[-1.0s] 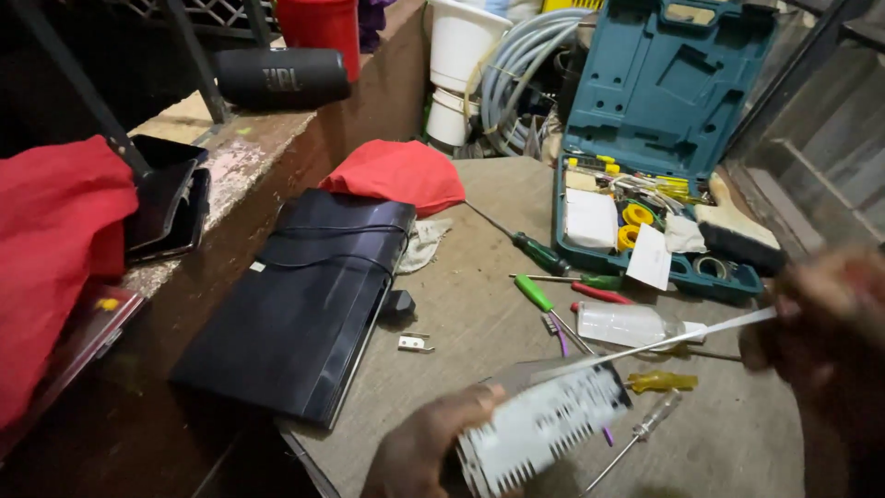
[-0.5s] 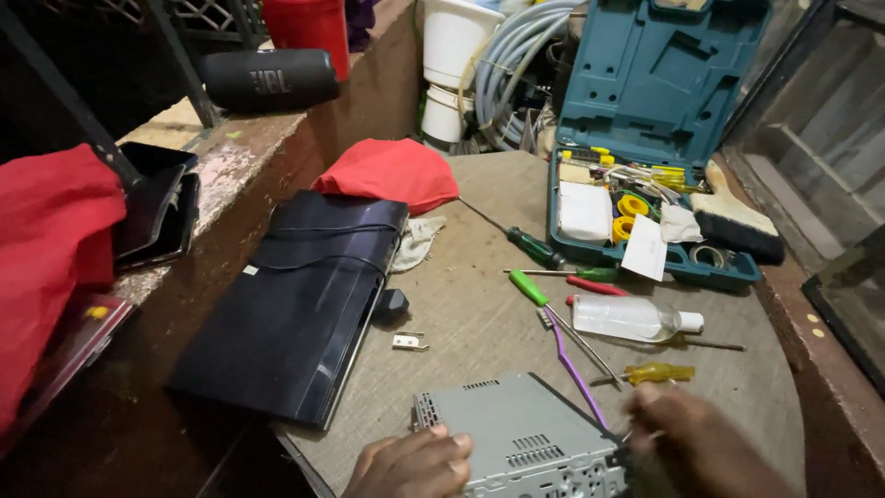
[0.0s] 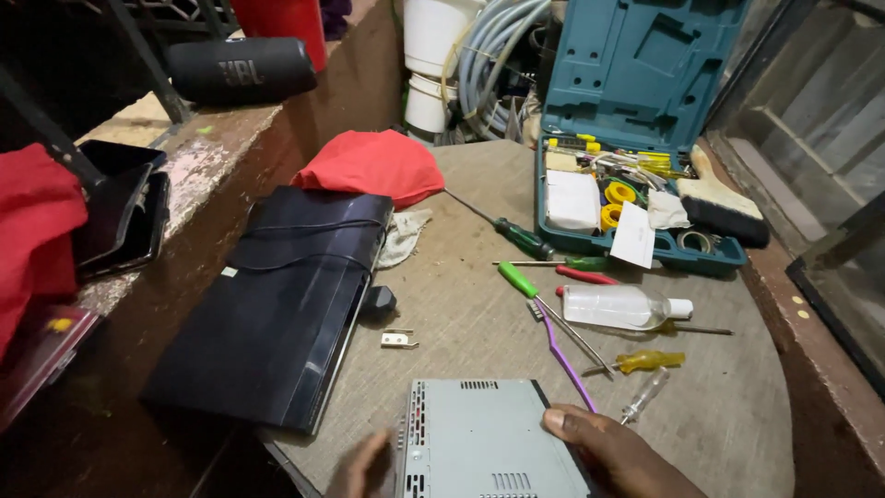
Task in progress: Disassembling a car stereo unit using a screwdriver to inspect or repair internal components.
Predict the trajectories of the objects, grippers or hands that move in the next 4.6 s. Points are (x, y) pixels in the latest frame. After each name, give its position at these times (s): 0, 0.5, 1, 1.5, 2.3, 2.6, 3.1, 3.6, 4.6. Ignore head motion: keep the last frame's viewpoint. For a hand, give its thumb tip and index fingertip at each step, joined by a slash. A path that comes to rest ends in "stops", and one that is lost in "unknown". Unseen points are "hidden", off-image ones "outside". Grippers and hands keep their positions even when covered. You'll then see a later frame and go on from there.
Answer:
silver car stereo unit: (484, 443) (477, 413) (469, 369) (443, 386) (458, 374) (471, 394) (486, 418) (490, 426) (510, 406)
red-handled screwdriver: (625, 377) (601, 401) hidden hidden hidden (704, 374) (677, 362) (674, 360) (667, 354)
left hand: (382, 453)/(391, 421) (366, 404)/(396, 377) (396, 279)/(442, 293) (459, 281)/(482, 315) (470, 448)/(442, 336) (464, 450)/(449, 355) (474, 482)/(467, 384) (483, 482)/(453, 353) (540, 442)/(491, 394)
right hand: (544, 405)/(527, 417) (548, 405)/(551, 346) (499, 419)/(486, 393) (468, 382)/(468, 402) (592, 373)/(583, 359) (584, 355)/(576, 347) (570, 346)/(567, 360) (571, 341)/(578, 344) (597, 361)/(581, 355)

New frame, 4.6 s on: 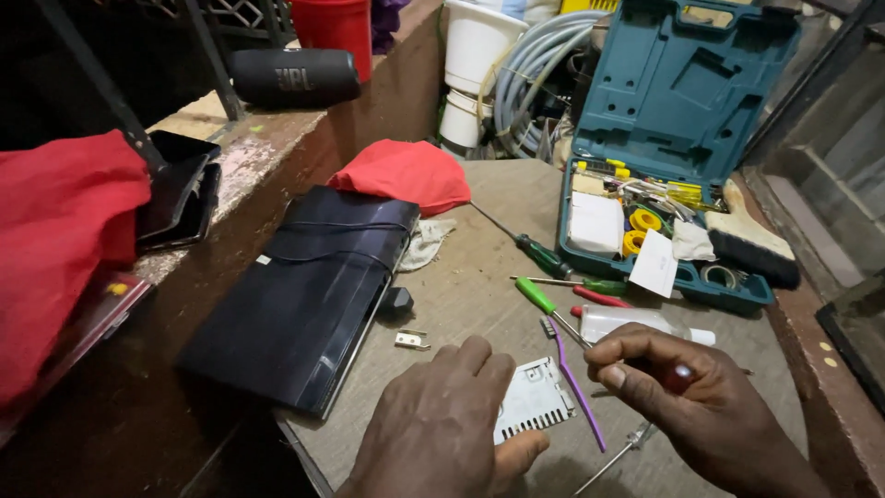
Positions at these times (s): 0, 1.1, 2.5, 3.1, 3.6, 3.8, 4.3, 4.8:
silver car stereo unit: (517, 405) (513, 401) (513, 393) (503, 376) stops
red-handled screwdriver: (678, 375) (581, 357) (594, 333) (687, 258) (646, 264) (639, 267) (632, 267) (607, 258)
left hand: (543, 443)/(500, 392) (539, 440)/(499, 379) (533, 427)/(521, 358) (524, 407)/(512, 342) stops
right hand: (607, 374)/(592, 367) (525, 371)/(541, 383) (542, 352)/(546, 337) (802, 186)/(761, 162) (735, 201)/(710, 178) (723, 202)/(703, 181) (714, 211)/(687, 184) (650, 200)/(655, 137)

